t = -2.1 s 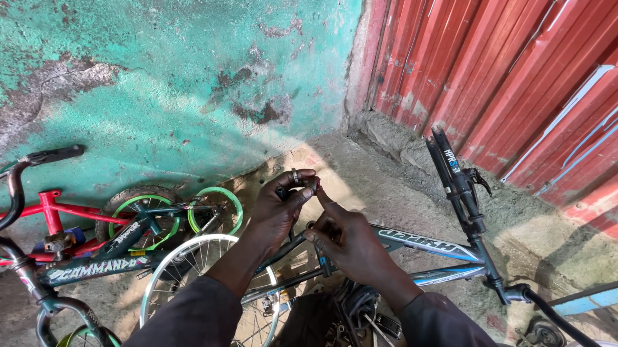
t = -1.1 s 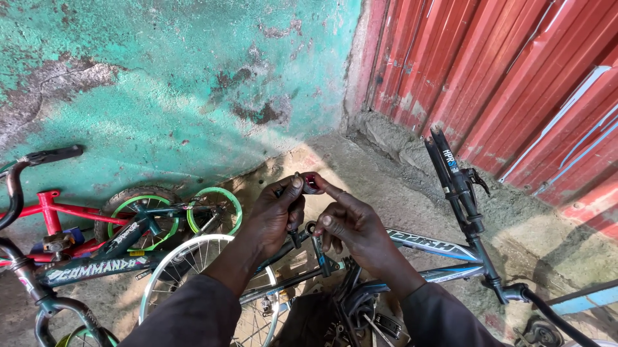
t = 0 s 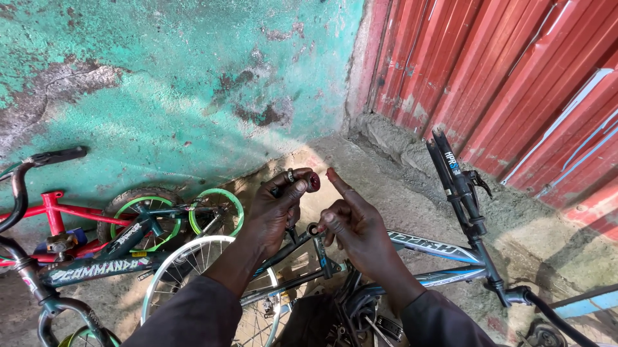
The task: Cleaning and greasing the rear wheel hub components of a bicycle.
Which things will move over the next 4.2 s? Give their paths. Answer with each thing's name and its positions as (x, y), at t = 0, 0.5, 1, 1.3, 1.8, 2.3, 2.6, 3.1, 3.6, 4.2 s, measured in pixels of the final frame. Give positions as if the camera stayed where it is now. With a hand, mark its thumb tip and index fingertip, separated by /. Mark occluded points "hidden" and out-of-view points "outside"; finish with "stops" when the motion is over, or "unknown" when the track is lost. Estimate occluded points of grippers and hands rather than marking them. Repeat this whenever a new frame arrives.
small metal bearing parts with red grease: (312, 182) (321, 191) (310, 186) (308, 181) (309, 181) (323, 198) (323, 196) (314, 187) (308, 181) (294, 253)
left hand: (304, 181)/(308, 172) (312, 185)/(320, 185) (297, 175)/(310, 190) (297, 174)/(309, 184) (298, 168)/(311, 181) (318, 182)/(326, 198) (319, 182)/(326, 198) (303, 177)/(314, 193) (298, 172)/(309, 185) (287, 245)/(296, 253)
right hand: (330, 212)/(331, 171) (335, 210)/(333, 173) (320, 229)/(319, 185) (331, 217)/(318, 181) (365, 199)/(327, 187) (381, 187)/(335, 200) (385, 181)/(342, 188) (331, 219)/(324, 181) (320, 227)/(312, 189) (331, 289)/(327, 271)

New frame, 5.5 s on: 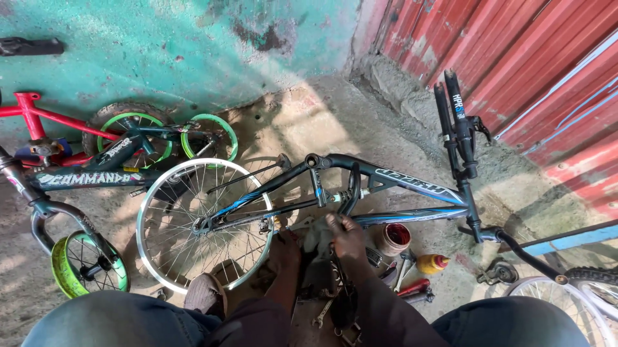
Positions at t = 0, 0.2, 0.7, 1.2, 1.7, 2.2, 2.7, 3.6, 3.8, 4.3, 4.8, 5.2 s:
small metal bearing parts with red grease: hidden hidden (309, 190) (297, 199) (289, 207) hidden hidden hidden hidden hidden hidden hidden
dark grey rag: (320, 253) (330, 250) (354, 220) (348, 234) (343, 203) (319, 161) (327, 190) (332, 194) (328, 195) (296, 184) (298, 163) (341, 146)
left hand: (284, 230)/(287, 239) (294, 222)/(308, 229) (301, 176)/(312, 192) (282, 197)/(292, 209) (280, 203)/(290, 207) (276, 201)/(292, 206) (286, 206)/(302, 210) (297, 211)/(305, 211) (294, 211)/(308, 217) (296, 211)/(306, 212) (292, 217)/(307, 218) (293, 211)/(307, 215)
right hand: (330, 216)/(329, 216) (343, 211)/(335, 219) (380, 200)/(372, 199) (356, 205)/(348, 204) (345, 201)/(342, 194) (327, 182)/(327, 169) (321, 193)/(332, 176) (327, 180)/(331, 181) (326, 185)/(328, 180) (309, 173)/(311, 178) (320, 166)/(316, 168) (364, 134)/(362, 134)

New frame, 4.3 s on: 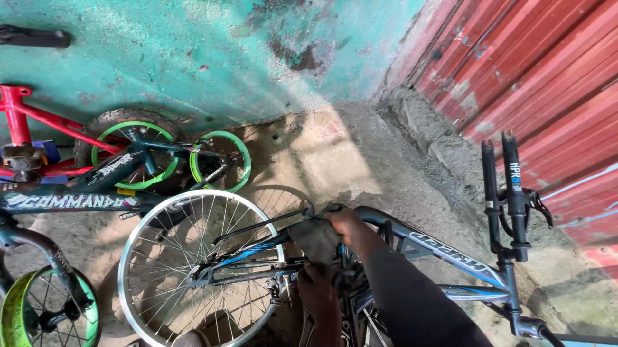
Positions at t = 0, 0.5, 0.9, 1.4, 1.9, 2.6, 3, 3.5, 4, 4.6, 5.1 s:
small metal bearing parts with red grease: hidden hidden hidden (344, 250) (343, 248) (357, 247) (342, 244) (313, 245) (320, 238) (337, 228) (340, 223)
dark grey rag: (317, 237) (325, 214) (404, 225) (387, 248) (383, 261) (376, 264) (368, 268) (372, 261) (387, 259) (373, 263) (369, 268)
left hand: (309, 266)/(319, 267) (303, 272)/(319, 274) (306, 268)/(320, 271) (328, 247)/(347, 253) (331, 244)/(348, 251) (342, 238)/(362, 242) (323, 233)/(350, 243) (299, 241)/(321, 248) (311, 235)/(322, 234) (326, 222)/(342, 235) (329, 215)/(350, 228)
right hand: (326, 216)/(327, 221) (341, 211)/(336, 212) (414, 197)/(408, 195) (399, 247)/(390, 215) (404, 245)/(398, 244) (394, 250)/(393, 223) (396, 253)/(393, 241) (406, 235)/(406, 246) (397, 228)/(387, 240) (371, 244)/(374, 254) (369, 269)/(366, 262)

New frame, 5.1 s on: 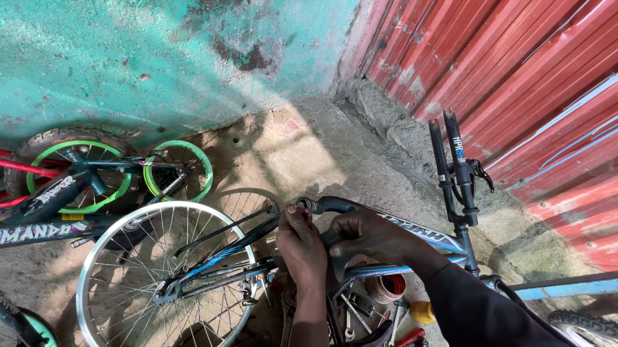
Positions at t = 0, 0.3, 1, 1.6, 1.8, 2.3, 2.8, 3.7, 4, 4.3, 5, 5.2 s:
small metal bearing parts with red grease: (303, 215) (299, 216) (296, 216) hidden hidden hidden hidden (298, 236) (304, 233) (300, 240) stops
dark grey rag: (335, 254) (330, 250) (330, 250) (333, 239) (343, 231) (352, 275) (341, 260) (341, 280) (331, 256) stops
left hand: (291, 208)/(314, 218) (280, 209)/(308, 221) (280, 211)/(306, 216) (307, 225)/(327, 226) (296, 240)/(321, 247) (307, 270)/(309, 273) (291, 257)/(313, 264) (311, 232)/(311, 235) (319, 228)/(315, 232) (313, 231)/(313, 232) (316, 230)/(316, 229) (305, 229)/(314, 244)
right hand: (335, 255)/(332, 248) (333, 250)/(329, 245) (327, 243)/(314, 233) (328, 228)/(316, 215) (349, 199)/(333, 197) (329, 233)/(311, 208) (321, 222)/(314, 209) (345, 271)/(320, 241) (336, 264)/(329, 245) (340, 253)/(322, 219) (342, 256)/(324, 228) (343, 255)/(319, 228)

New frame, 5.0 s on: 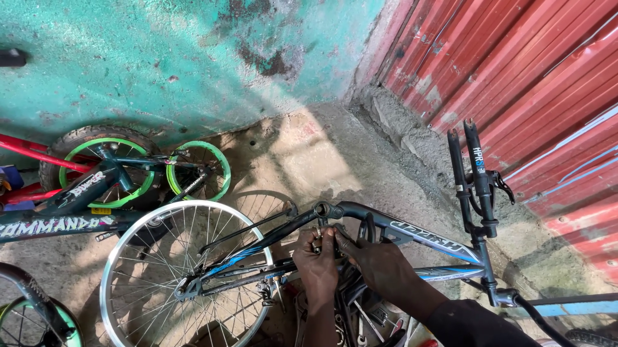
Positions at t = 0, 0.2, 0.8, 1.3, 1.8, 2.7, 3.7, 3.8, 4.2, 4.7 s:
small metal bearing parts with red grease: (317, 243) (316, 246) (317, 244) hidden hidden (313, 243) (296, 250) stops
dark grey rag: (346, 253) (347, 256) (345, 253) (344, 253) (338, 252) (342, 259) (351, 265) (352, 264) (357, 269) (357, 270)
left hand: (332, 232)/(332, 232) (321, 231)/(329, 246) (322, 234)/(328, 237) (319, 241)/(322, 243) (320, 240)/(315, 245) (325, 239)/(329, 230) (303, 238)/(311, 240) (303, 243)/(277, 238) (300, 240)/(310, 240) (300, 242)/(311, 240)
right hand: (356, 260)/(339, 231) (357, 258)/(334, 230) (346, 270)/(328, 228) (348, 255)/(348, 246) (344, 266)/(343, 265) (352, 261)/(339, 243) (347, 237)/(334, 210) (341, 230)/(332, 206) (333, 226)/(317, 219) (331, 226)/(322, 212)

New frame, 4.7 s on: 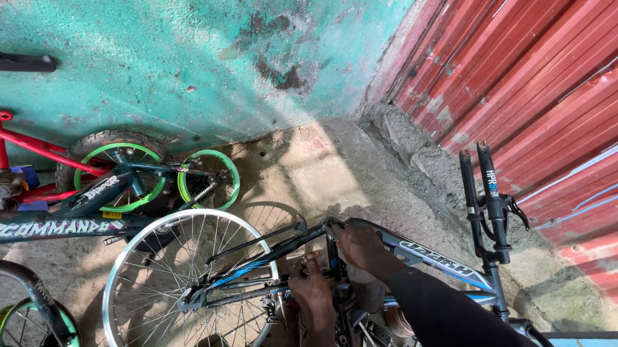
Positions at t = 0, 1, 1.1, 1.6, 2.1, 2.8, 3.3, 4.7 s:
small metal bearing parts with red grease: (302, 267) (303, 269) (302, 270) (301, 269) (296, 271) (293, 269) (288, 274) (294, 267)
dark grey rag: (366, 288) (359, 282) (362, 281) (362, 283) (349, 281) (317, 249) (296, 237) (341, 267)
left hand: (310, 256)/(321, 255) (308, 261)/(322, 260) (308, 260)/(323, 261) (307, 262)/(321, 262) (302, 268)/(312, 266) (299, 259)/(309, 257) (295, 263)/(305, 259) (298, 259)/(307, 254)
right hand: (341, 241)/(332, 226) (340, 234)/(342, 237) (337, 233)/(337, 232) (339, 233)/(342, 236) (335, 238)/(340, 241) (318, 229)/(320, 237) (316, 214)/(309, 220) (343, 256)/(354, 235)

